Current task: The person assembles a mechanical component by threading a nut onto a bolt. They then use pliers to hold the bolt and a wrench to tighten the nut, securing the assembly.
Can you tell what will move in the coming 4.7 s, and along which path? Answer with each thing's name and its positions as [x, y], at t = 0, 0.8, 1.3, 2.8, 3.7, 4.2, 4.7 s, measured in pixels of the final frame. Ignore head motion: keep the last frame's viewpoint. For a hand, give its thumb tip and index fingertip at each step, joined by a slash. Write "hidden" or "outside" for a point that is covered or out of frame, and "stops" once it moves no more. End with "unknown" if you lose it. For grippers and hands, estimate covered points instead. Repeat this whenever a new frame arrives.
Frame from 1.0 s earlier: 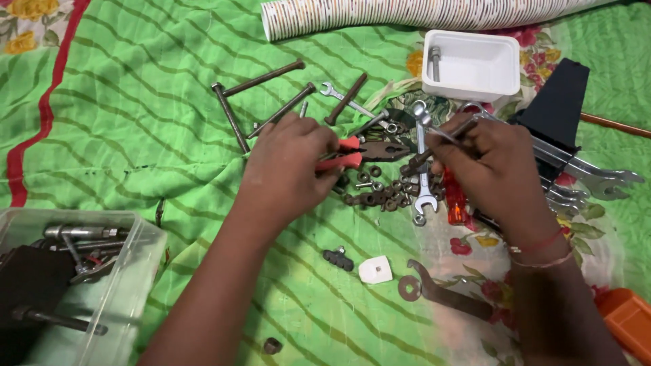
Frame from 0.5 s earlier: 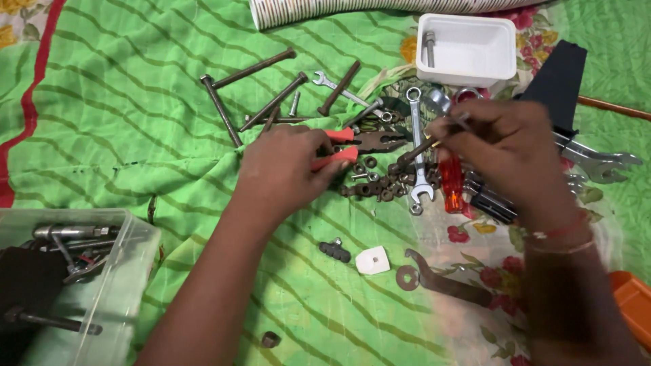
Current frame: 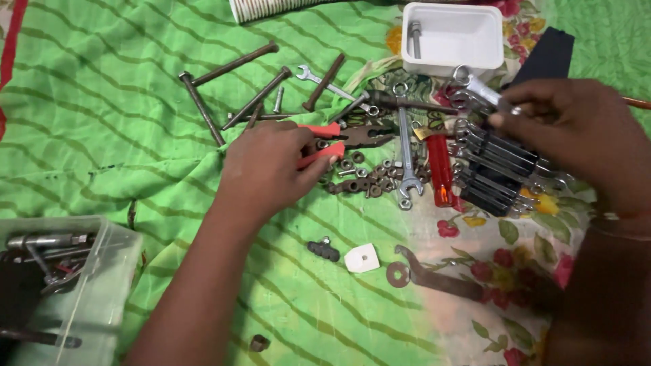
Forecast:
silver combination wrench: [503, 104] [510, 114] [487, 112] hidden hidden hidden hidden
silver combination wrench: [405, 140] [405, 140] [405, 140] [509, 119] [513, 122] [506, 123] [499, 122]
right hand: [496, 121]/[505, 108] [526, 126]/[536, 116] [507, 127]/[503, 126] [548, 128]/[548, 123] [537, 139]/[546, 130] [514, 143]/[520, 131] [507, 133]/[502, 121]

